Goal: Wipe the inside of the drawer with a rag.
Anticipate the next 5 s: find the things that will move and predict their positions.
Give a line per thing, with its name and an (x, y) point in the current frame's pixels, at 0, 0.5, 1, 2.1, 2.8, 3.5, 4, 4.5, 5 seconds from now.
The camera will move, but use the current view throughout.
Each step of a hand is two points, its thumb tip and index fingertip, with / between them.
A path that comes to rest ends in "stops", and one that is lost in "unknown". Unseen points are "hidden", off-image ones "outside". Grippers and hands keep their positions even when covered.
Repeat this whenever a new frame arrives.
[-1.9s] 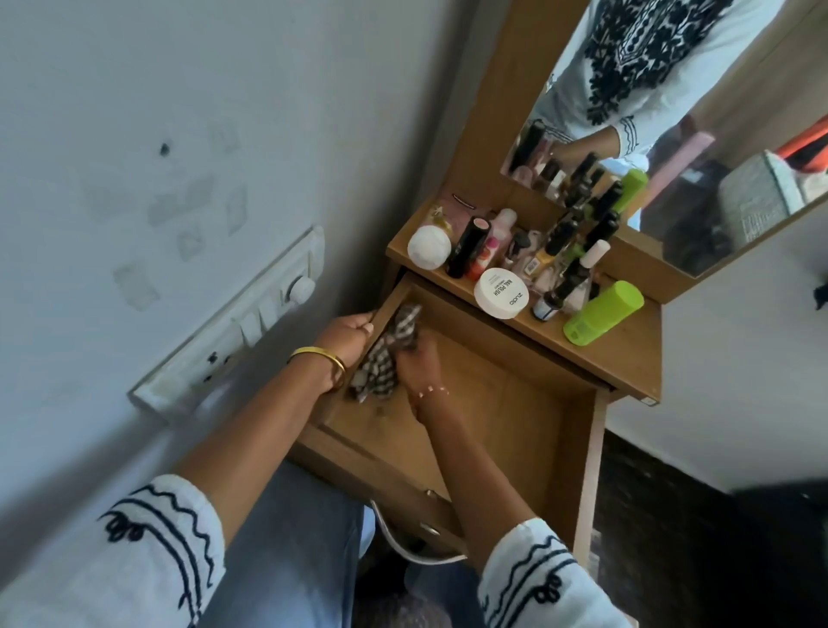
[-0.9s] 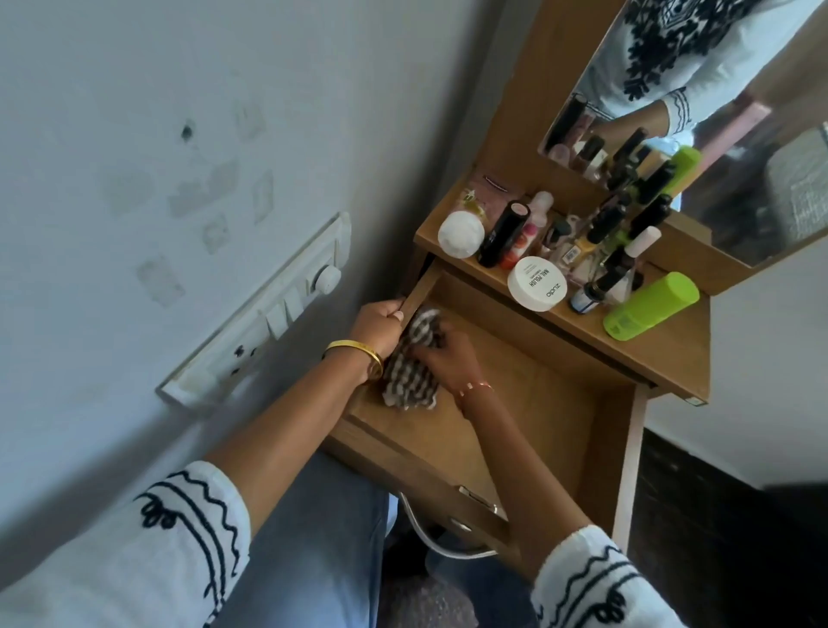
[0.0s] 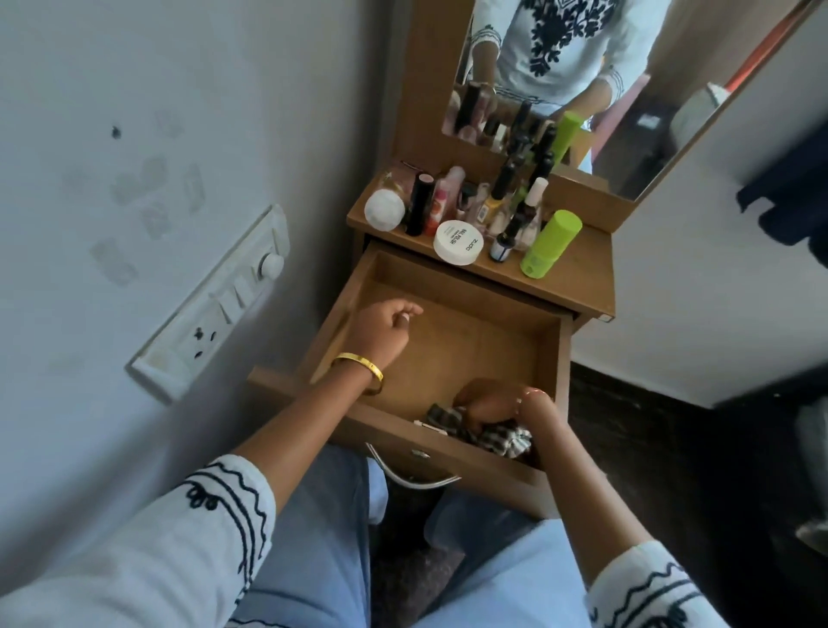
checkered cloth rag: (481, 434) (434, 417) (559, 365) (548, 367) (481, 405) (494, 332) (478, 315) (375, 300) (351, 376)
left hand: (401, 310)/(420, 306) (394, 308)/(406, 300) (406, 332)/(417, 325) (400, 326)/(412, 320) (395, 312)/(412, 304) (362, 287)/(355, 261) (352, 296)/(352, 271) (347, 293)/(351, 261) (345, 295)/(345, 263)
right hand: (463, 431)/(465, 424) (438, 419)/(419, 416) (508, 348)/(507, 349) (499, 357)/(505, 355) (479, 375)/(470, 389) (508, 331)/(534, 338) (490, 312)/(523, 315) (382, 286)/(382, 264) (355, 382)/(344, 344)

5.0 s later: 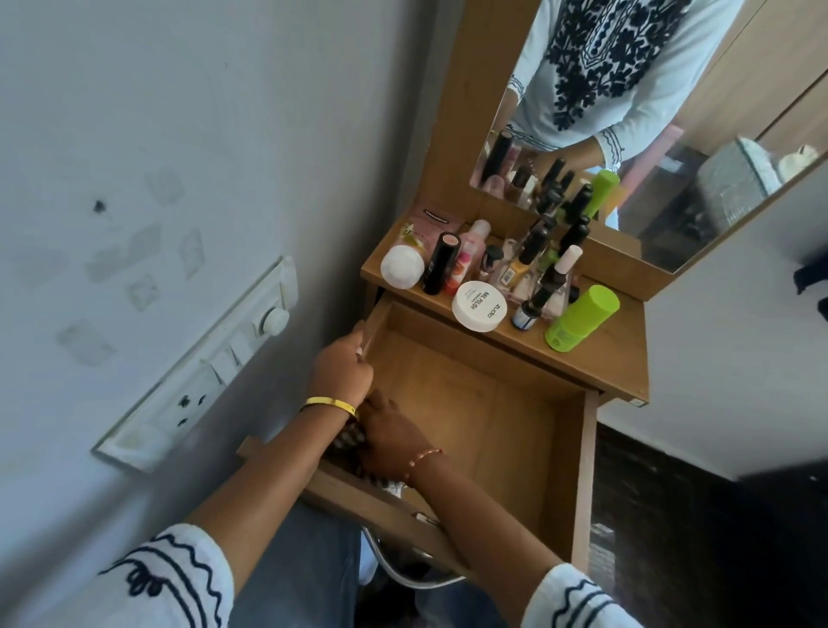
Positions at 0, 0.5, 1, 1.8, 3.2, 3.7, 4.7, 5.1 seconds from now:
checkered cloth rag: (352, 440) (398, 347) (519, 432) (378, 413) (356, 457) (396, 471) (436, 407) (453, 428)
left hand: (353, 352)/(357, 315) (358, 357)/(357, 315) (357, 359)/(358, 317) (360, 357)/(370, 324) (351, 348)/(358, 322) (354, 350)/(358, 324) (435, 387)/(433, 388) (455, 399)/(455, 400)
right hand: (354, 449)/(347, 401) (398, 373)/(397, 343) (534, 404)/(533, 411) (373, 413)/(385, 386) (355, 442)/(352, 437) (395, 450)/(374, 458) (470, 424)/(466, 388) (478, 404)/(482, 391)

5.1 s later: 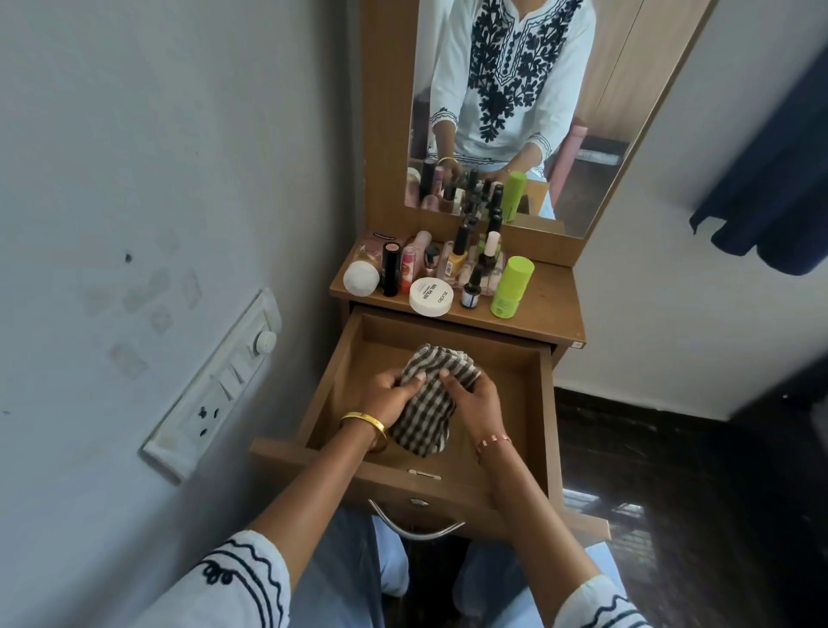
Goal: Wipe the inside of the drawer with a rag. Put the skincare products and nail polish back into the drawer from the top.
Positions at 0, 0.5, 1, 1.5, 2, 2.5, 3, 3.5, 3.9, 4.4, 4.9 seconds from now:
checkered cloth rag: (428, 398) (429, 395) (428, 399) (423, 382) (479, 371) (571, 302) (551, 296) (545, 279) (550, 284) stops
left hand: (423, 372)/(427, 376) (430, 380)/(425, 374) (426, 409)/(416, 383) (420, 389)/(413, 369) (454, 383)/(452, 357) (554, 320)/(547, 291) (533, 345)/(541, 309) (538, 346)/(541, 305) (534, 347)/(539, 312) (398, 310)/(404, 278) (375, 284)/(360, 255)
right hand: (443, 372)/(446, 363) (450, 365)/(458, 364) (456, 371)/(461, 369) (439, 371)/(441, 378) (495, 358)/(507, 354) (579, 290)/(583, 294) (558, 318)/(564, 289) (548, 295)/(541, 278) (560, 288)/(552, 270) (456, 254)/(448, 237) (391, 253)/(383, 227)

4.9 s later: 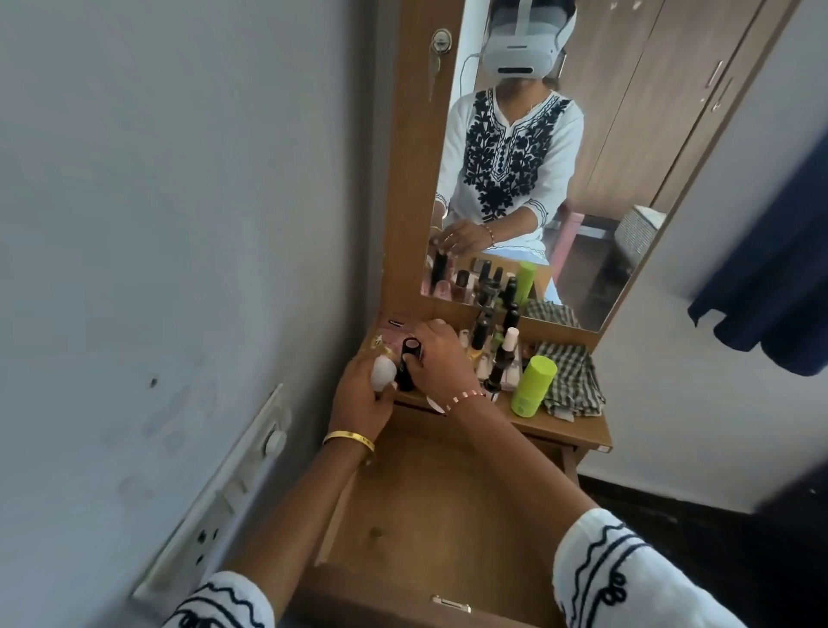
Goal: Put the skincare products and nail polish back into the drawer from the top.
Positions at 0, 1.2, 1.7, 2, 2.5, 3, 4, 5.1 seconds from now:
pink Vaseline lotion tube: (388, 344) (364, 360) (359, 379) (372, 420) (435, 497) (431, 552) (417, 557) (417, 557)
lime green bottle: (533, 386) (533, 386) (533, 386) (533, 386) (533, 386) (533, 386) (533, 386) (482, 383)
left hand: (394, 381)/(379, 349) (371, 397)/(336, 369) (366, 450)/(331, 413) (348, 511)/(319, 449) (370, 523)/(388, 461) (384, 540)/(395, 513) (402, 525)/(414, 510) (482, 415)/(470, 371)
right hand: (412, 351)/(405, 323) (413, 348)/(409, 325) (351, 390)/(360, 397) (382, 406)/(385, 396) (469, 497)/(472, 491) (461, 569)/(464, 553) (463, 523)/(462, 504) (471, 374)/(493, 355)

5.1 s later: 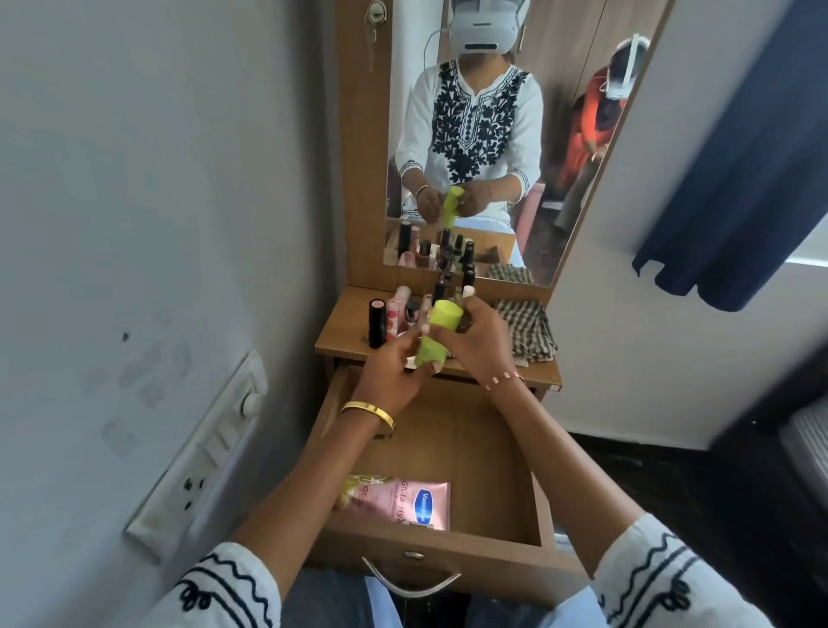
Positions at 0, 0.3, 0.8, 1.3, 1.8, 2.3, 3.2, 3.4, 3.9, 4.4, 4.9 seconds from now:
lime green bottle: (439, 334) (376, 313) (335, 300) (331, 310) (330, 313) (325, 313) (366, 411) (384, 429) (417, 445) (427, 462) (460, 464)
slim pink spray bottle: (401, 299) (401, 299) (401, 299) (397, 307) (384, 296) (374, 251) (406, 391) (430, 424) (470, 483) (463, 501) (463, 501)
left hand: (437, 360)/(426, 323) (389, 329)/(372, 307) (349, 308)/(333, 298) (343, 316)/(329, 306) (341, 321)/(327, 310) (338, 323)/(324, 311) (388, 430)/(364, 386) (398, 449)/(386, 416) (433, 467)/(415, 435) (442, 482)/(424, 442) (458, 485)/(453, 455)
right hand: (425, 323)/(445, 307) (386, 267)/(397, 296) (380, 268)/(381, 260) (390, 292)/(395, 287) (379, 284)/(389, 271) (369, 238)/(391, 212) (409, 375)/(433, 344) (427, 403)/(446, 380) (458, 463)/(471, 439) (468, 456)/(470, 443) (456, 456)/(458, 428)

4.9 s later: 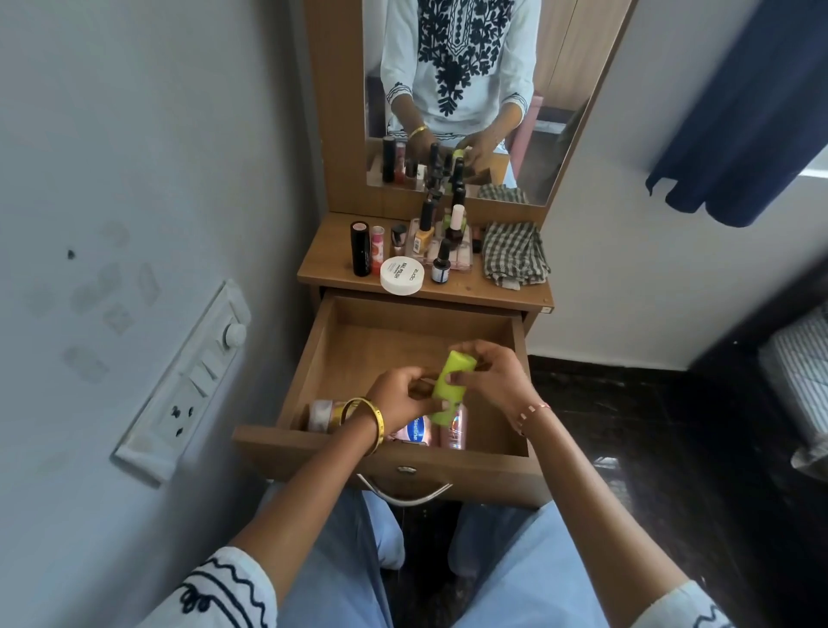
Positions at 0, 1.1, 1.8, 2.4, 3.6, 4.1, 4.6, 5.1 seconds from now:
lime green bottle: (450, 386) hidden (495, 379) (489, 386) (498, 420) (490, 403) stops
round white cream jar: (401, 274) (401, 274) (401, 274) (401, 274) (401, 274) (401, 274) (398, 281) (371, 333)
left hand: (448, 404)/(443, 378) (432, 388)/(443, 373) (428, 372)/(435, 367) (430, 381)/(439, 381) (434, 376)/(443, 376) (383, 312)/(394, 306) (379, 288)/(386, 295) (361, 333)/(362, 336)
right hand: (446, 378)/(448, 351) (476, 366)/(478, 363) (464, 428)/(461, 417) (490, 364)/(490, 347) (472, 389)/(475, 372) (410, 284)/(418, 300) (401, 283)/(401, 299) (383, 332)/(384, 337)

